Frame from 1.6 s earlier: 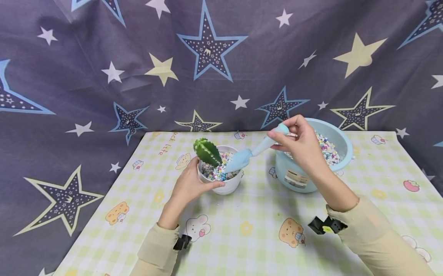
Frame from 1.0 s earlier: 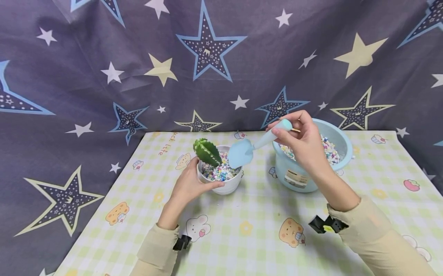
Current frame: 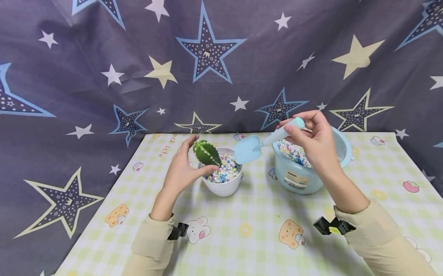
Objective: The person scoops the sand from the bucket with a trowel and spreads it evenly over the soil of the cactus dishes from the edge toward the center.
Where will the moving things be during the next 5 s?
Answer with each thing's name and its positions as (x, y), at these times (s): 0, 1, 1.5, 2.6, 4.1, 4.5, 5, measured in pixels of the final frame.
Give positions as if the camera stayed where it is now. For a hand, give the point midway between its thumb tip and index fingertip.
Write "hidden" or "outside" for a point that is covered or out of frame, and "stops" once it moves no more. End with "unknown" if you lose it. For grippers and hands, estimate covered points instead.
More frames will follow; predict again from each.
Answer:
light blue trowel: (267, 140) (281, 136) (293, 133) (323, 129) (351, 142) (350, 146) (346, 150)
left hand: (202, 149) (211, 136) (224, 133) (272, 143) (279, 146) unknown
right hand: (283, 123) (303, 119) (320, 117) (354, 114) (376, 114) (376, 126) (373, 132)

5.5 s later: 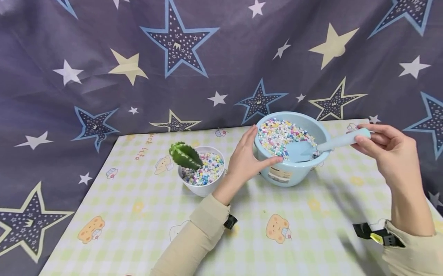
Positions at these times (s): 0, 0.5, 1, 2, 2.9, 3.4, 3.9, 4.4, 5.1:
light blue trowel: (324, 146) (315, 148) (314, 147) (312, 150) (319, 148) (324, 146) stops
right hand: (347, 131) (339, 137) (336, 138) (341, 148) (349, 150) (356, 148) stops

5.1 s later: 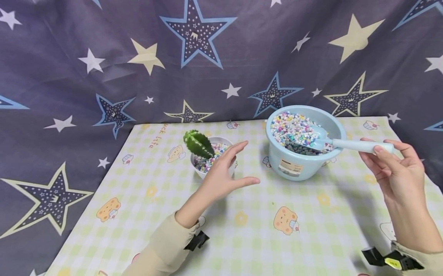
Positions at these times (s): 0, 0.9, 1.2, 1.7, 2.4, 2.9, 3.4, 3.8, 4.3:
light blue trowel: (338, 143) (335, 141) (334, 139) (328, 137) (310, 135) (300, 134) (293, 135) (289, 136) (285, 139)
left hand: (248, 159) (199, 180) (183, 170) (188, 160) (196, 158) stops
right hand: (373, 145) (370, 142) (370, 140) (362, 138) (345, 134) (333, 132) (325, 131) (322, 132) (317, 134)

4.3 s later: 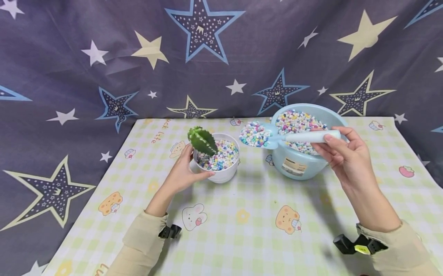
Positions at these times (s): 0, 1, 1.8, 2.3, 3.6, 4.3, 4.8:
light blue trowel: (291, 138) (275, 143) (268, 134) (263, 138) (260, 142) stops
left hand: (201, 154) (202, 156) (204, 155) (207, 154) stops
right hand: (323, 133) (308, 135) (293, 121) (284, 123) (279, 123) stops

